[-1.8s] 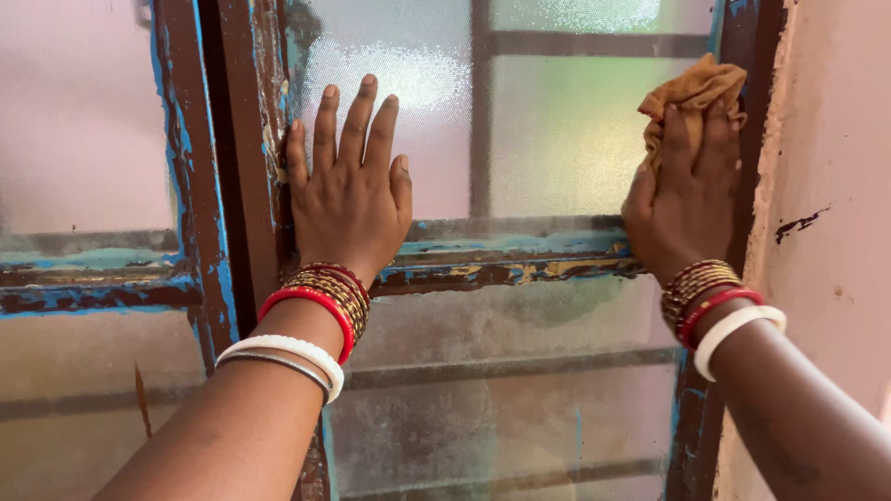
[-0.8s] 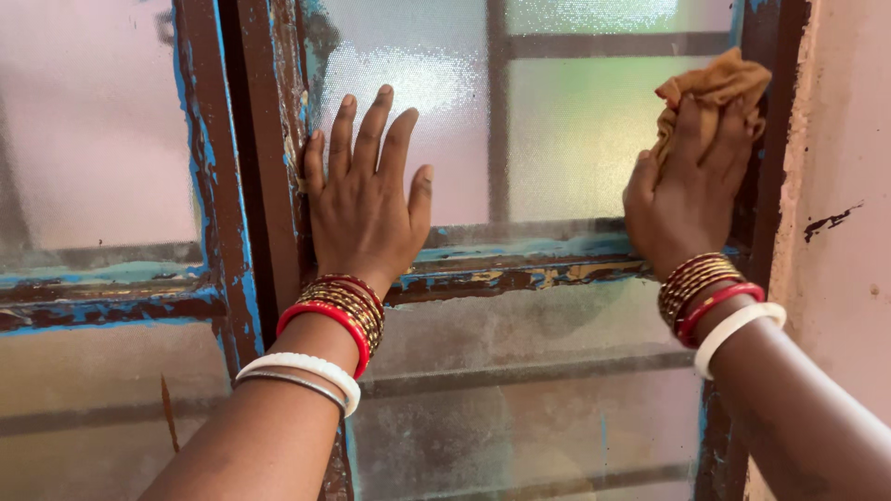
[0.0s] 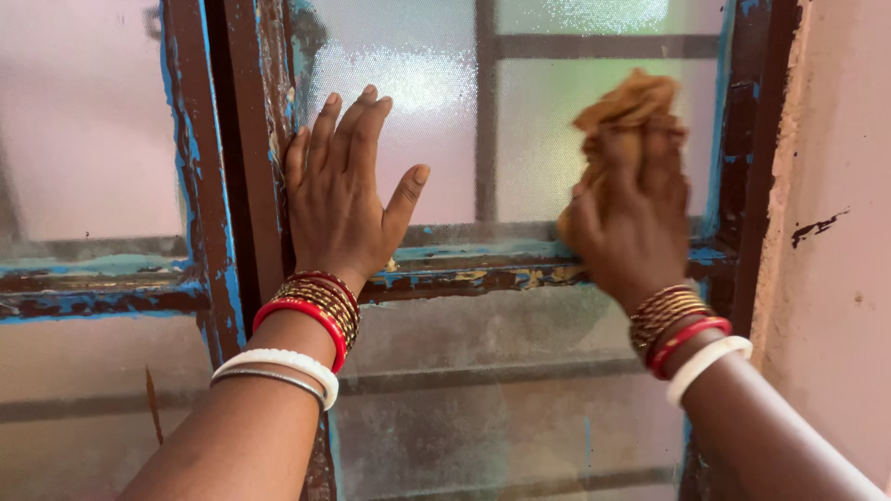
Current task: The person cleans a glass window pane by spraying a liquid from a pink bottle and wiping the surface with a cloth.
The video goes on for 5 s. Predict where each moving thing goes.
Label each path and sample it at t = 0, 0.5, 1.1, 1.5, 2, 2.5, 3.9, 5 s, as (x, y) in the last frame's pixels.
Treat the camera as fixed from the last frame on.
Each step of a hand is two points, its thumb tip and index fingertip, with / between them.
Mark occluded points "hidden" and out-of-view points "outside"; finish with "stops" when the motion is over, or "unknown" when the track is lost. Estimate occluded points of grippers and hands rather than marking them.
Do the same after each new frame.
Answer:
mustard-brown cloth: (629, 132) (435, 101) (438, 162) (434, 169) (423, 160) (355, 117) (414, 133) (633, 88)
left hand: (423, 166)/(384, 104) (446, 196)/(422, 109) (443, 193)/(426, 116) (441, 200)/(443, 135) (478, 201)/(443, 131) (420, 147)/(378, 88) (469, 173)/(421, 93) (426, 142)/(397, 70)
right hand: (583, 185)/(613, 116) (405, 185)/(408, 109) (542, 164)/(544, 104) (538, 164)/(543, 103) (541, 170)/(550, 114) (543, 177)/(550, 124) (542, 177)/(550, 126) (584, 110)/(606, 31)

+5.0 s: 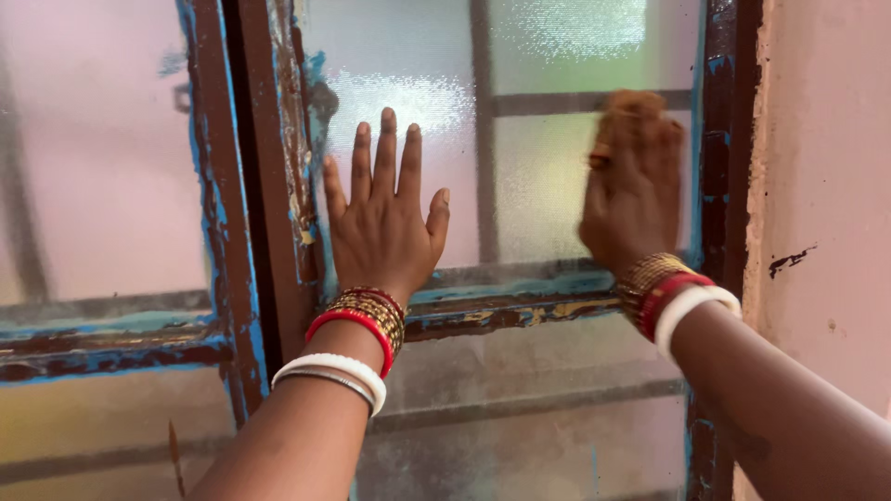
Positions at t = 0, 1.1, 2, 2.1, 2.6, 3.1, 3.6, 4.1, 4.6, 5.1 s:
mustard-brown cloth: (633, 139) (649, 165) (664, 181) (676, 178) (477, 154) (686, 148) (461, 163) (627, 174) (479, 170) (426, 203)
left hand: (443, 191)/(416, 127) (435, 209)/(411, 148) (427, 211)/(408, 154) (428, 210)/(409, 153) (418, 207)/(407, 153) (420, 209)/(407, 153) (418, 203)/(391, 144) (414, 205)/(391, 147) (444, 228)/(415, 159) (419, 233)/(424, 168)
right hand: (589, 158)/(606, 90) (612, 198)/(633, 136) (620, 215)/(639, 156) (626, 208)/(656, 153) (444, 189)/(431, 127) (645, 175)/(668, 123) (410, 195)/(415, 131) (597, 209)/(607, 147) (443, 186)/(451, 145) (556, 210)/(549, 161)

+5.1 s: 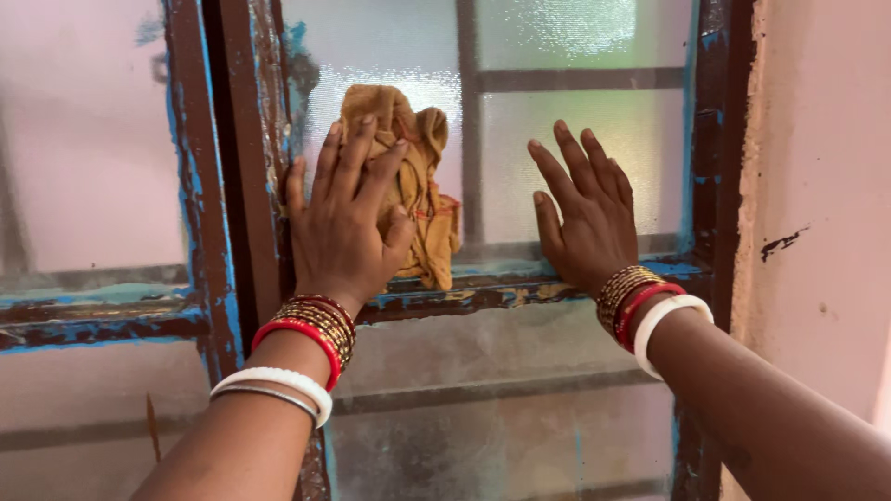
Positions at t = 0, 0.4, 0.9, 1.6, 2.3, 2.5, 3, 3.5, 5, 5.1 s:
mustard-brown cloth: (404, 181) (412, 178) (364, 64) (341, 46) (364, 131) (337, 143) (501, 167) (337, 166) (602, 160) (517, 151)
left hand: (396, 213)/(401, 145) (476, 226)/(429, 196) (407, 109)/(386, 39) (402, 89)/(359, 20) (403, 187)/(383, 116) (374, 188)/(349, 119) (531, 218)/(527, 149) (378, 212)/(350, 148) (404, 180)/(369, 113) (402, 182)/(369, 117)
right hand: (539, 192)/(533, 141) (538, 196)/(531, 144) (540, 198)/(533, 147) (539, 199)/(533, 147) (556, 194)/(550, 147) (556, 195)/(550, 148) (557, 191)/(554, 148) (560, 196)/(550, 149) (543, 191)/(608, 130) (464, 205)/(492, 145)

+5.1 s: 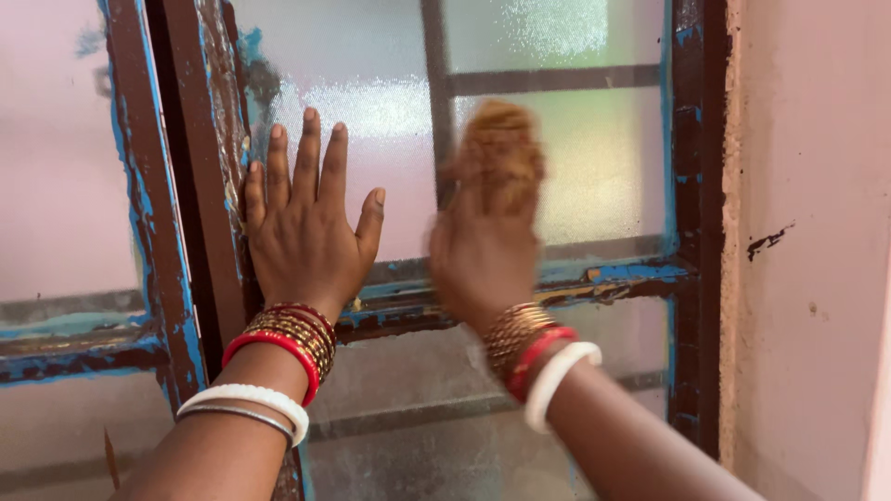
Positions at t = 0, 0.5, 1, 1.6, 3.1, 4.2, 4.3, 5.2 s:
mustard-brown cloth: (497, 156) (555, 85) (571, 165) (601, 180) (552, 182) (398, 144) (460, 128) (478, 153)
left hand: (377, 193)/(339, 126) (358, 193)/(342, 135) (357, 194)/(337, 137) (360, 202)/(340, 142) (366, 196)/(337, 147) (357, 199)/(335, 141) stops
right hand: (444, 214)/(470, 151) (519, 142)/(537, 70) (516, 207)/(569, 137) (562, 225)/(589, 154) (507, 233)/(534, 156) (382, 205)/(372, 145) (439, 191)/(431, 149) (459, 213)/(454, 149)

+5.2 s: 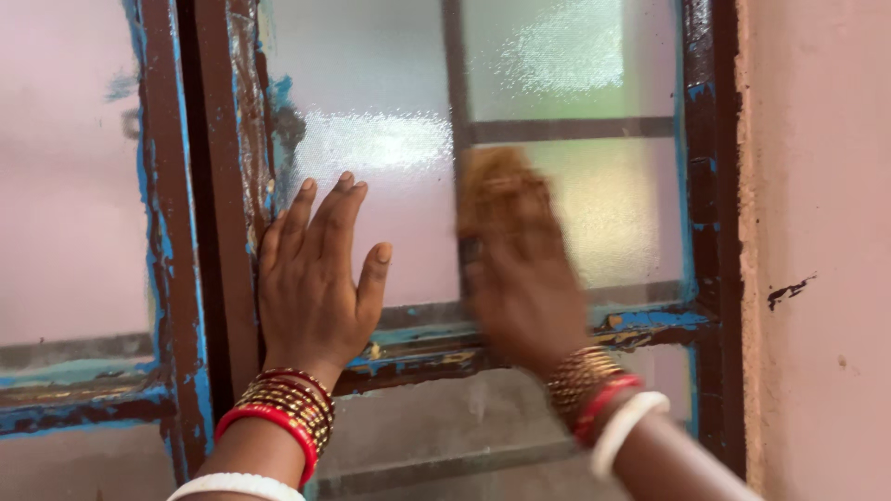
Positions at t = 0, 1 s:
mustard-brown cloth: (501, 198) (466, 214)
right hand: (481, 256)/(477, 193) (448, 276)/(434, 220)

